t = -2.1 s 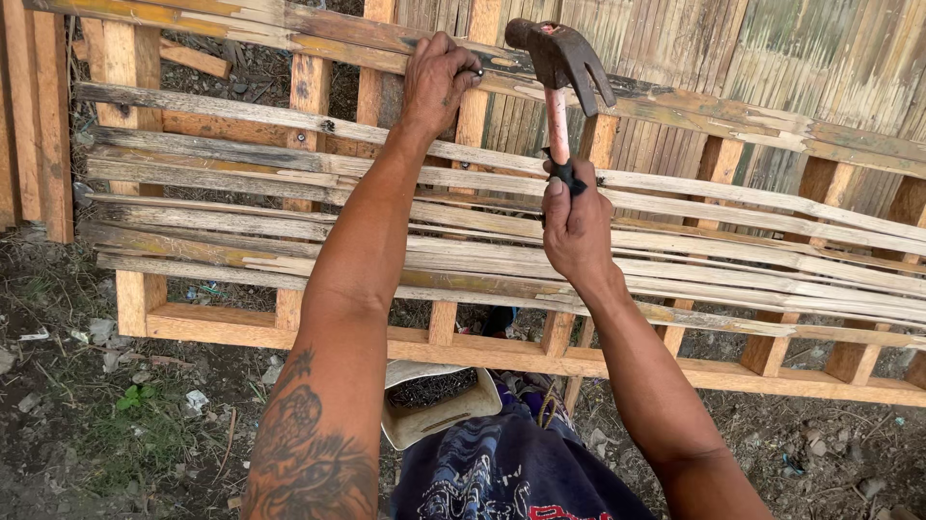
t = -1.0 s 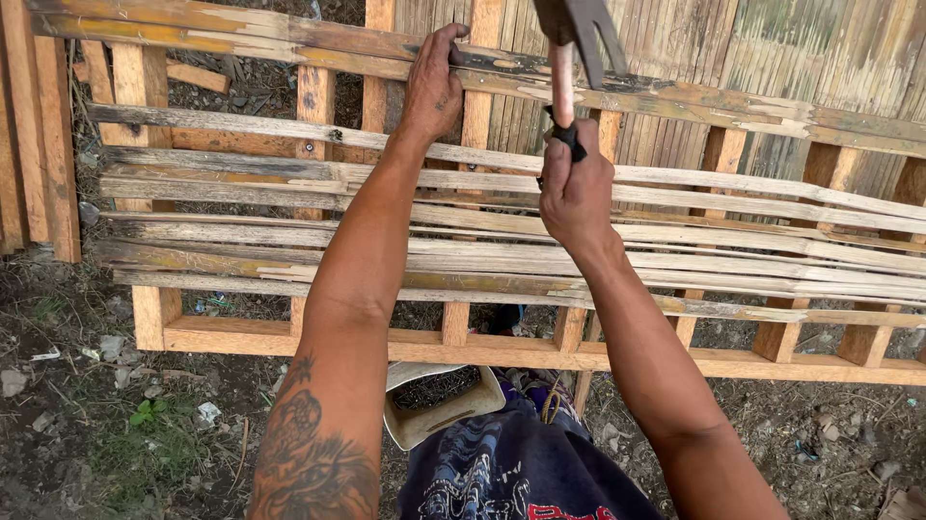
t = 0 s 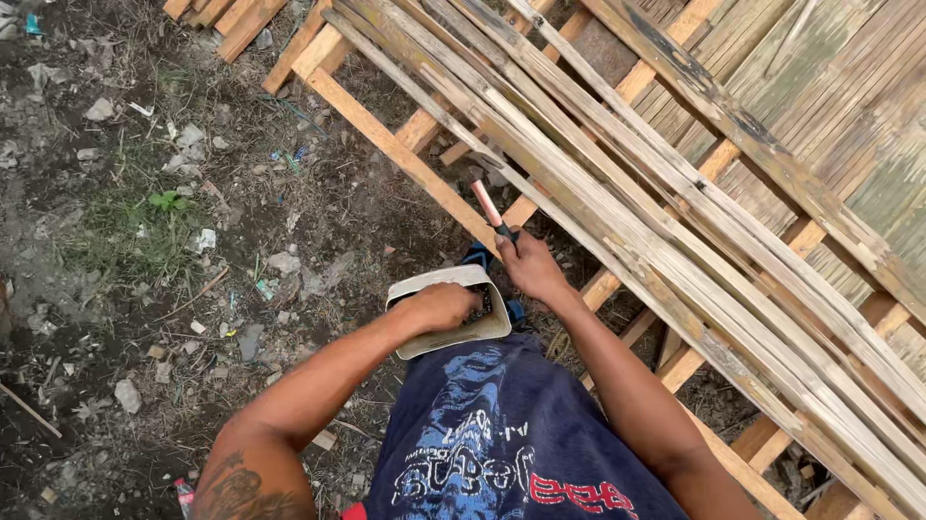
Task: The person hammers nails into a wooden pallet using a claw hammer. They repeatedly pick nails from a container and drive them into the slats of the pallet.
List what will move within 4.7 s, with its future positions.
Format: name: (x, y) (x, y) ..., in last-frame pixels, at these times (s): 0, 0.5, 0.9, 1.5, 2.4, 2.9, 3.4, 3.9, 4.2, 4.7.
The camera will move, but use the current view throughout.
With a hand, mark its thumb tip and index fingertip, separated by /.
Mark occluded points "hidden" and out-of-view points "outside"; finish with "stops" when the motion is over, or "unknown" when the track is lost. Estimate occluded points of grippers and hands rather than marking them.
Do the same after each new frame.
claw hammer with pink and black handle: (486, 204) (491, 210) (490, 163) (479, 45) (486, 21) (521, 12) (455, 95) (425, 158) (437, 170) (441, 134)
small dark nail: hidden hidden (480, 234) (464, 24) hidden hidden hidden hidden hidden hidden
left hand: (466, 314)/(476, 308) (473, 319)/(480, 308) (472, 240)/(478, 234) (465, 27)/(462, 18) (437, 63)/(453, 31) (442, 67)/(457, 34) (409, 108)/(413, 105) (417, 281)/(423, 274) (419, 277)/(419, 267) (406, 212)/(427, 204)
right hand: (497, 237)/(511, 254) (505, 246)/(518, 261) (494, 210)/(503, 233) (461, 95)/(464, 109) (464, 66)/(469, 80) (459, 61)/(465, 67) (450, 140)/(453, 155) (439, 199)/(454, 217) (447, 210)/(462, 227) (446, 185)/(448, 196)

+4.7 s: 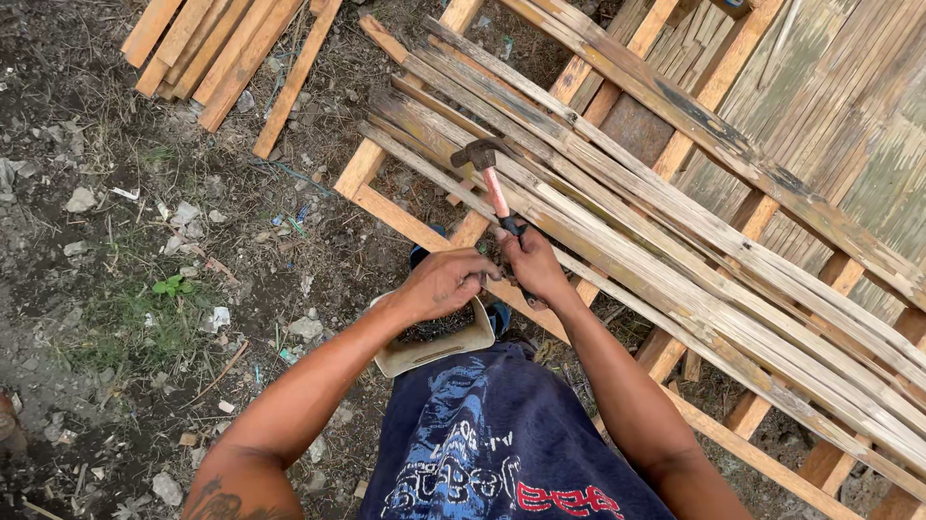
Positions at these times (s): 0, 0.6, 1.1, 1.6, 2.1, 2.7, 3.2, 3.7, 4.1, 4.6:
claw hammer with pink and black handle: (492, 185) (461, 68) (445, 35) (478, 15) (476, 67) (496, 243) (520, 328) (578, 363) (600, 384) (666, 400)
small dark nail: (502, 274) (448, 30) (446, 50) hidden hidden hidden hidden hidden hidden hidden
left hand: (475, 278)/(494, 266) (444, 36)/(441, 29) (442, 56)/(440, 47) (417, 80)/(434, 45) (412, 79)/(428, 42) (458, 237)/(476, 227) (470, 326)/(484, 323) (516, 360)/(517, 355) (512, 371)/(511, 368) (546, 380)/(547, 377)
right hand: (503, 237)/(504, 246) (455, 118)/(462, 137) (447, 83)/(456, 97) (455, 81)/(463, 93) (451, 89)/(460, 83) (475, 275)/(475, 291) (496, 358)/(498, 363) (544, 377)/(543, 380) (564, 397)/(557, 405) (631, 413)/(625, 419)

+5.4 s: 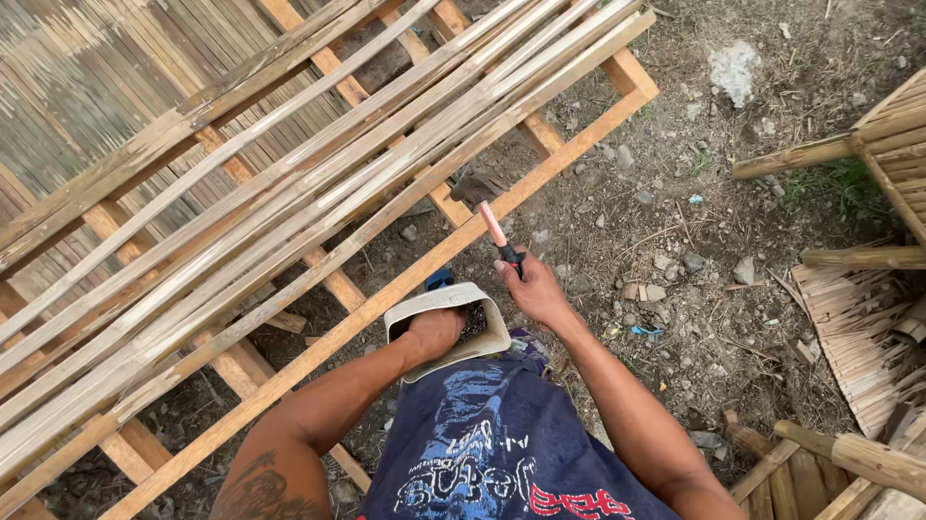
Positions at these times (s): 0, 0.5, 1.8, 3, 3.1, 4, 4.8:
claw hammer with pink and black handle: (489, 220) (510, 133) outside (433, 9) outside (421, 12) outside
long tan bamboo slat: (333, 195) (333, 195) (384, 100) (347, 104) (343, 106) (342, 98) (419, 41)
left hand: (456, 321)/(460, 309) (497, 288)/(495, 286) (438, 56)/(425, 54) (366, 98)/(361, 91) (356, 88)/(350, 83) (352, 83)/(345, 77) outside
right hand: (498, 259)/(510, 262) (518, 175)/(520, 173) (487, 30)/(497, 24) (457, 34)/(466, 23) (461, 28)/(469, 20) (450, 38)/(448, 14) outside

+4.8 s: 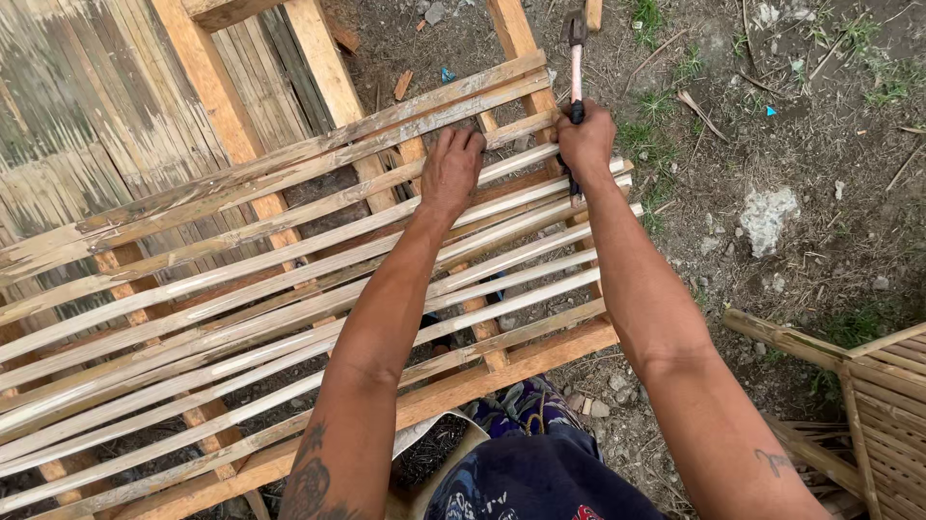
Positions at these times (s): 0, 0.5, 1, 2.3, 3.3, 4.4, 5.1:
claw hammer with pink and black handle: (576, 69) (556, 71) (580, 62) (597, 104) (470, 201) (464, 268) (516, 140)
long tan bamboo slat: (297, 214) (322, 204) (326, 206) (304, 185) stops
left hand: (477, 156)/(479, 142) (493, 151)/(491, 143) (522, 119)/(519, 112) (499, 136)/(505, 96) (463, 313)/(464, 305) (489, 428)/(488, 414) (451, 124)/(446, 118)
right hand: (562, 118)/(564, 115) (542, 120)/(550, 125) (564, 125)/(582, 96) (601, 162)/(601, 168) (501, 242)/(509, 243) (493, 302)/(504, 305) (535, 186)/(541, 194)

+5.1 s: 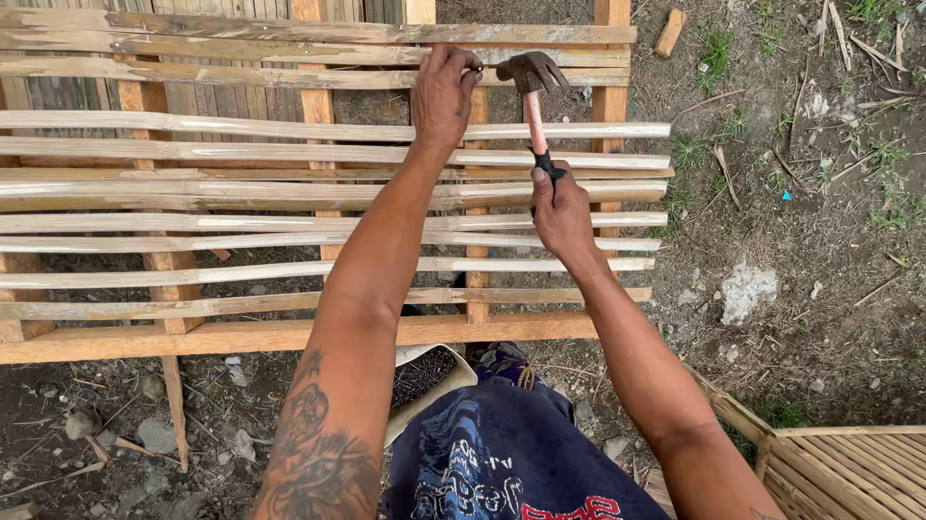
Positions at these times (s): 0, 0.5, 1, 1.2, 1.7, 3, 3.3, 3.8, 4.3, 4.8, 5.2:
claw hammer with pink and black handle: (534, 113) (503, 88) (528, 102) (554, 148) (486, 113) (435, 154) (411, 178) (443, 180) (445, 179) (453, 170) (467, 98)
long tan bamboo slat: (318, 78) (318, 78) (293, 81) (240, 29) stops
left hand: (474, 74)/(471, 66) (466, 81)/(463, 69) (448, 98)/(422, 39) (446, 97)/(419, 38) (447, 99)/(422, 43) (436, 284)/(437, 275) (437, 366)/(439, 358) (436, 343)/(436, 332) (442, 337)/(439, 327) (444, 280)/(449, 260) (408, 65)/(404, 55)
right hand: (536, 167)/(539, 178) (521, 148)/(529, 157) (538, 164)/(536, 174) (533, 175)/(538, 152) (510, 157)/(517, 155) (454, 201)/(464, 208) (442, 217)/(453, 222) (472, 219)/(486, 228) (472, 221)/(487, 233) (473, 212)/(483, 223) (476, 163)/(478, 171)

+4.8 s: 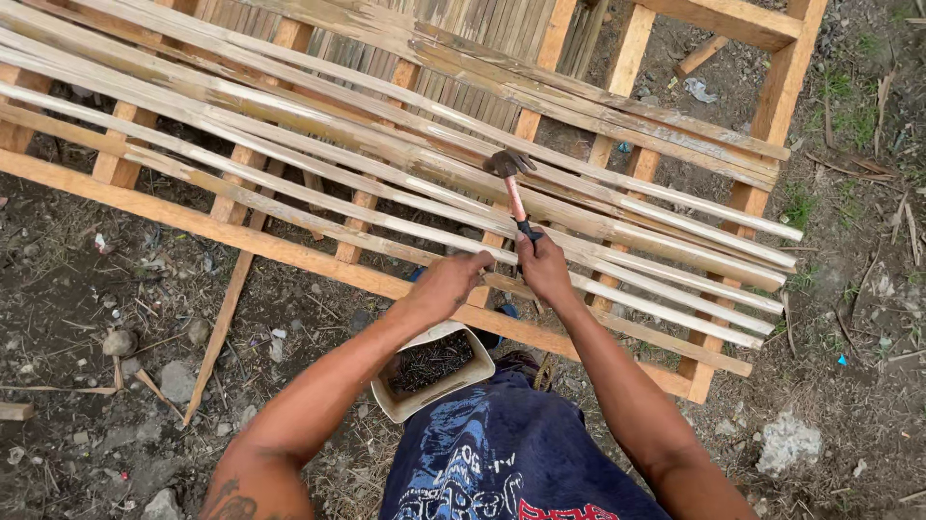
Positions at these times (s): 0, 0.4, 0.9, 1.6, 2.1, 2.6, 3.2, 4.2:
claw hammer with pink and black handle: (514, 192) (549, 133) (526, 92) (546, 142) (531, 109) (474, 157) (462, 165) (466, 129)
left hand: (481, 277)/(490, 261) (505, 101)/(504, 93) (501, 96)/(505, 84) (483, 102)/(490, 91) (462, 135)/(469, 119) (459, 312)/(464, 304) (452, 293)/(459, 280) (447, 232)/(446, 222)
right hand: (520, 231)/(524, 245) (542, 185)/(539, 194) (526, 143)/(530, 153) (534, 163)/(539, 162) (531, 157)/(537, 164) (490, 195)/(501, 207) (483, 204)/(498, 220) (476, 175)/(486, 191)

